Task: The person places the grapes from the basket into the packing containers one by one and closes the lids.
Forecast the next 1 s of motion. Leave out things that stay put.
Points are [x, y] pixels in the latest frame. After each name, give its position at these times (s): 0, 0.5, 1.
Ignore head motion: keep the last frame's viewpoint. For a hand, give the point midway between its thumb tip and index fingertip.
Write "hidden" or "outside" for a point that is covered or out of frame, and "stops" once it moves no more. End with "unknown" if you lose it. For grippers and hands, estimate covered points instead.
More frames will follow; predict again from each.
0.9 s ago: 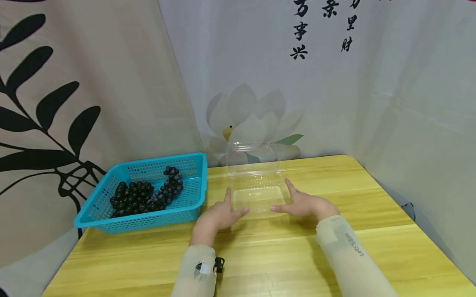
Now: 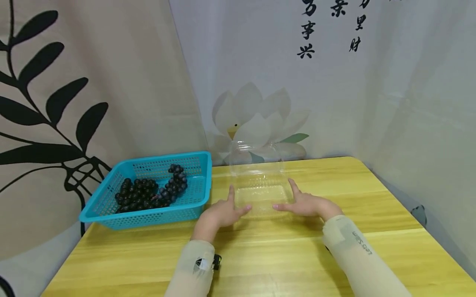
left hand: [237, 195] [241, 202] [223, 174]

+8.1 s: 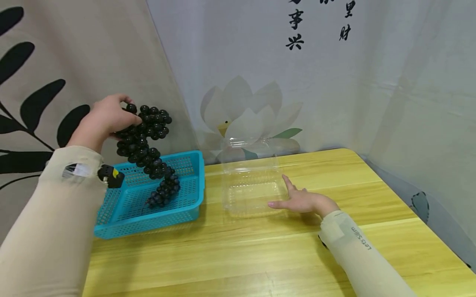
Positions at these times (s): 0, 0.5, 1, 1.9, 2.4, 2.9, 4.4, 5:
large glossy black grape bunch: [143, 137] [184, 125] [226, 131] [254, 175] [254, 192] [265, 190] [268, 188] [257, 185]
left hand: [133, 111] [176, 100] [220, 108] [259, 158] [262, 173] [268, 171] [266, 185] [239, 181]

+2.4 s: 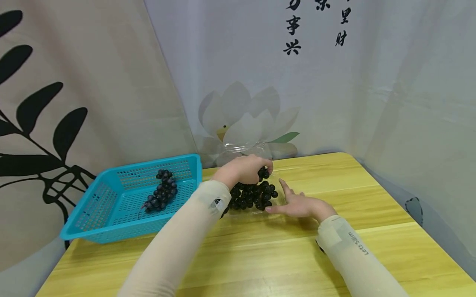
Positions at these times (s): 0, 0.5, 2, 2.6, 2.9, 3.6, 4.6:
large glossy black grape bunch: [251, 195] [263, 193] [265, 191] [255, 188] [255, 188] [254, 191] [251, 190]
left hand: [259, 176] [265, 174] [263, 188] [236, 183] [238, 184] [241, 190] [168, 174]

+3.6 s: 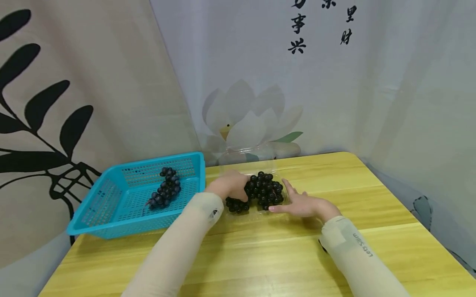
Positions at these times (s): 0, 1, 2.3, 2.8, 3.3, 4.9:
small blue-purple grape bunch: [167, 189] [167, 189] [167, 189] [167, 189] [168, 191] [157, 170]
left hand: [244, 188] [172, 172] [162, 183] [156, 192] [160, 179] [153, 157]

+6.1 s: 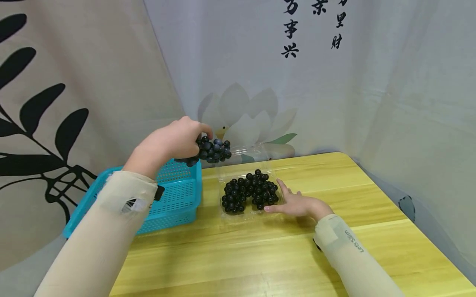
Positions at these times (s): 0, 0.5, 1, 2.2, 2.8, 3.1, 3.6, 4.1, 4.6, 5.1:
small blue-purple grape bunch: [206, 150] [239, 168] [255, 189] [258, 198] [247, 199] [246, 200] [248, 200] [246, 200] [255, 199] [261, 201]
left hand: [199, 142] [228, 159] [243, 181] [247, 194] [230, 194] [215, 204] [220, 196] [219, 197] [243, 197] [256, 201]

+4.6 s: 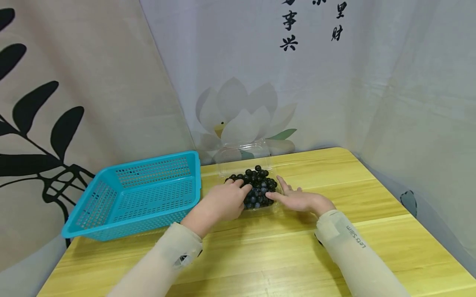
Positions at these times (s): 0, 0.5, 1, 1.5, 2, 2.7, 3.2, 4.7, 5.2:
large glossy black grape bunch: [253, 177] [253, 177] [253, 177] [253, 177] [253, 177] [253, 177] [250, 181] [258, 198] [258, 198]
small blue-purple grape bunch: [254, 196] [260, 198] [260, 199] [260, 199] [261, 199] [248, 199] [249, 202] [256, 223] [256, 223]
clear plastic clamshell container: [248, 185] [248, 185] [248, 185] [248, 185] [248, 185] [248, 186] [249, 189] [256, 209] [256, 209]
left hand: [242, 195] [256, 198] [255, 205] [255, 206] [255, 203] [228, 198] [227, 204] [227, 215] [226, 220]
right hand: [268, 183] [268, 182] [267, 185] [267, 185] [268, 185] [272, 188] [272, 190] [283, 208] [283, 208]

